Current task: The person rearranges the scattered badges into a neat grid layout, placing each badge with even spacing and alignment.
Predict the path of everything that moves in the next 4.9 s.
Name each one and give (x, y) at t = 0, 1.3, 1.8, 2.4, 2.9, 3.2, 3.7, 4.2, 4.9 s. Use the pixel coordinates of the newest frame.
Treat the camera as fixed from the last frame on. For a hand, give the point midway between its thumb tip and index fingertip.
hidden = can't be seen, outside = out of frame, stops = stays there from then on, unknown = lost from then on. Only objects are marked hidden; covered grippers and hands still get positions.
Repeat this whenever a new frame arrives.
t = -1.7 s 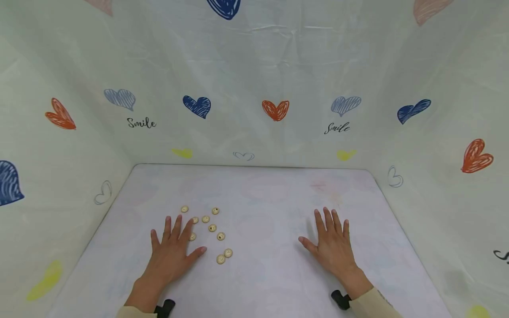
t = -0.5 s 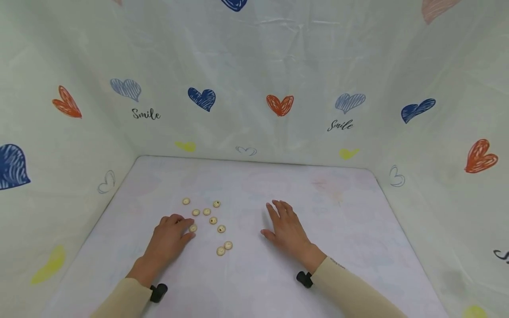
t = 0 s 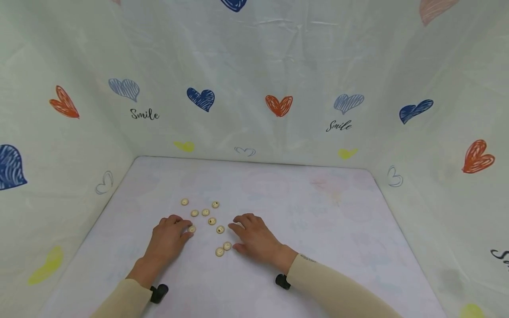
round cream badge: (227, 246) (227, 246) (234, 243) (254, 218) (261, 204) (258, 204) stops
right hand: (228, 239) (225, 250) (233, 244) (254, 219) (261, 205) (258, 205) stops

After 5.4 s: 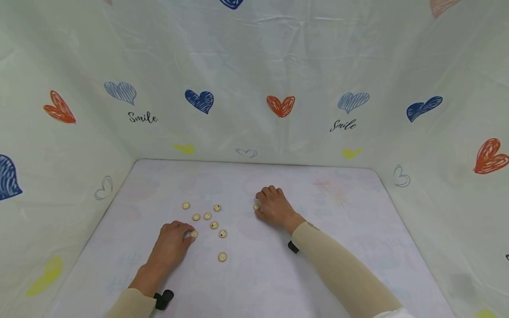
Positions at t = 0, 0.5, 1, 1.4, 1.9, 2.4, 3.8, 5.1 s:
round cream badge: (223, 256) (223, 256) (223, 256) (223, 256) (223, 256) (221, 257) (223, 256) (250, 224)
right hand: (255, 205) (248, 212) (232, 231) (223, 240) (216, 257) (218, 261) (221, 259) (250, 226)

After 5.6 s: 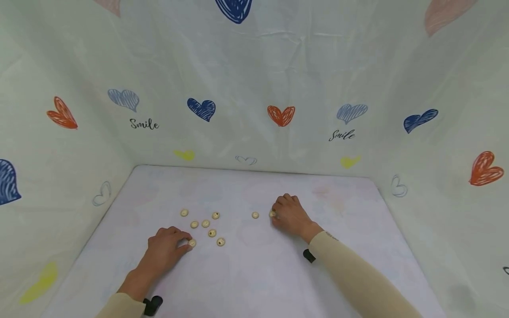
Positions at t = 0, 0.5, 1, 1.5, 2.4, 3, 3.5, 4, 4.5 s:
right hand: (271, 216) (273, 217) (272, 218) (272, 218) (270, 217) (270, 217) (258, 217) (221, 237) (218, 242)

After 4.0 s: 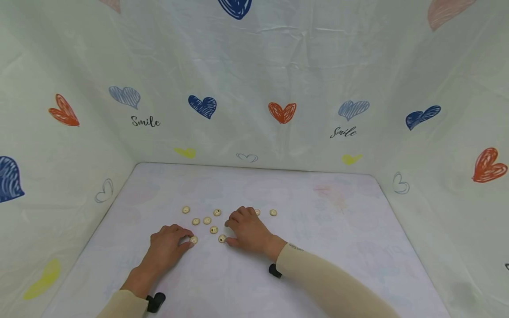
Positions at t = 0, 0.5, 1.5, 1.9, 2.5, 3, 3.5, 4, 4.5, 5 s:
round cream badge with dark mark: (222, 238) (222, 239) (222, 238) (228, 233) (260, 218) (290, 212) stops
right hand: (223, 234) (220, 240) (220, 242) (226, 236) (259, 220) (290, 215) stops

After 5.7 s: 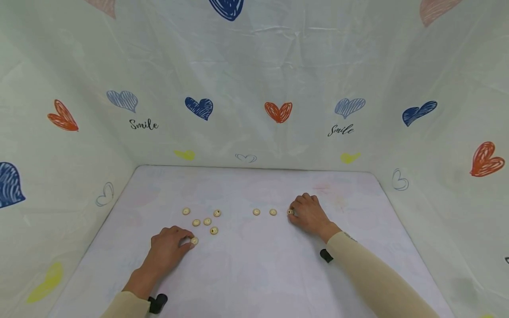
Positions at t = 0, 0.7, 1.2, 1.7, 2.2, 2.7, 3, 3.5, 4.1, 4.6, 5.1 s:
round cream badge with dark mark: (214, 231) (214, 231) (214, 231) (214, 231) (214, 230) (214, 231) (214, 231) (215, 228) (243, 223) (259, 224) (257, 226)
right hand: (290, 214) (260, 209) (227, 214) (210, 229) (210, 233) (210, 234) (211, 234) (211, 231) (240, 226) (256, 227) (255, 230)

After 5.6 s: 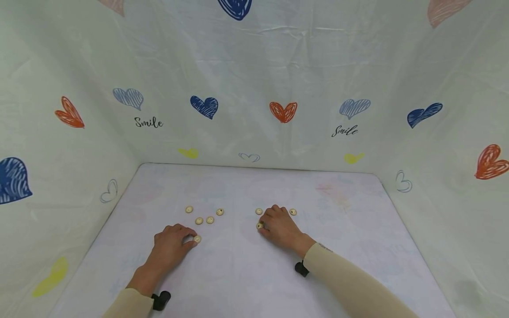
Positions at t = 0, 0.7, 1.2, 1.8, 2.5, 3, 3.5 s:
right hand: (257, 230) (257, 230) (254, 226) (237, 215) (225, 213) (218, 211) (217, 212)

